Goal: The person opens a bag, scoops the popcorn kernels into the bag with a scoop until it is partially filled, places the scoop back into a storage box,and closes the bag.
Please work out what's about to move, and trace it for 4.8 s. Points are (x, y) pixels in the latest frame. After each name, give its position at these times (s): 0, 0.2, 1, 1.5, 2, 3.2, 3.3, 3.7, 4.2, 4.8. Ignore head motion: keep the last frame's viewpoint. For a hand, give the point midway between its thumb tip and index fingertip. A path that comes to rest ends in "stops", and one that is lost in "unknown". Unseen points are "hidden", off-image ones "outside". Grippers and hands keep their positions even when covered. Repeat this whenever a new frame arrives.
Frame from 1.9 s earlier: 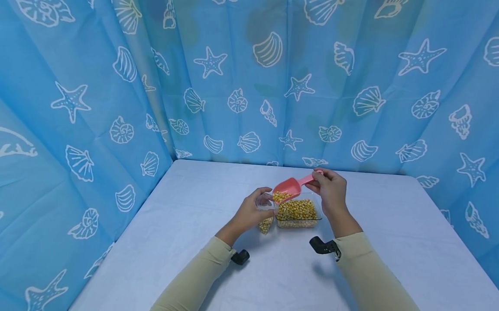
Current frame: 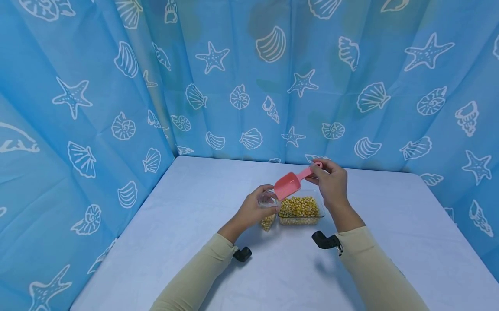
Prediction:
pink plastic scoop: (292, 183) (297, 180) (308, 200) (304, 203) (299, 202) (306, 188) (305, 186) (299, 183) (293, 184) (291, 183)
right hand: (314, 161) (321, 161) (331, 183) (328, 189) (321, 187) (332, 177) (331, 175) (325, 169) (318, 166) (315, 163)

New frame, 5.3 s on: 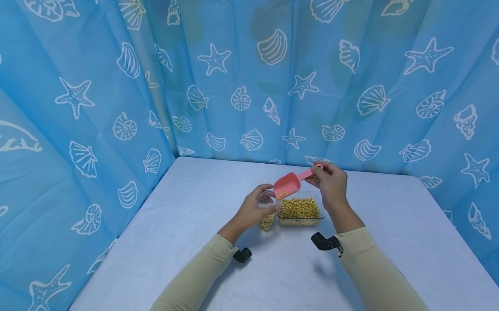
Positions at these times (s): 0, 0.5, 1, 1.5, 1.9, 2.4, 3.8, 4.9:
pink plastic scoop: (291, 183) (294, 180) (309, 189) (322, 192) (317, 195) (308, 197) (303, 197) (297, 185)
right hand: (314, 163) (318, 162) (333, 172) (339, 174) (336, 177) (330, 182) (328, 187) (322, 169)

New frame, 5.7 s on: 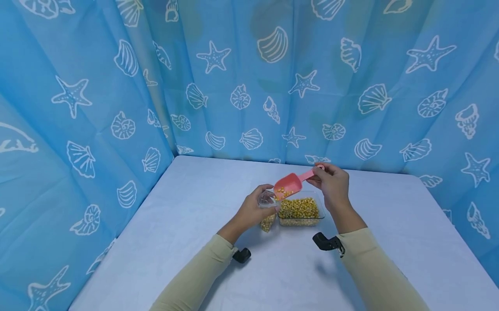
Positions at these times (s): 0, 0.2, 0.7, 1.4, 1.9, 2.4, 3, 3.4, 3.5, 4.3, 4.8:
pink plastic scoop: (292, 184) (291, 182) (300, 178) (313, 202) (308, 204) (311, 200) stops
clear zip bag with popcorn kernels: (267, 217) (267, 217) (267, 216) (267, 213) (266, 214) (265, 215) (266, 217) (278, 225) (279, 223) (283, 231) (283, 230)
left hand: (280, 194) (280, 193) (280, 195) (272, 188) (273, 190) (271, 189) (260, 193) (264, 203) (267, 205) (275, 213) (276, 214)
right hand: (316, 164) (314, 161) (323, 162) (335, 186) (332, 190) (279, 217) (279, 207) (288, 206) (293, 207) (302, 215) (301, 214)

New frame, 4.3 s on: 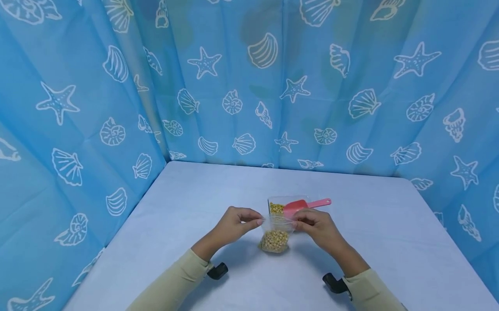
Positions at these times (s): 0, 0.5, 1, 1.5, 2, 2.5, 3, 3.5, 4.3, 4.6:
right hand: (294, 220) (293, 219) (295, 219) (292, 219) (289, 219) (288, 220) (286, 219) (283, 219) (278, 220) (278, 220)

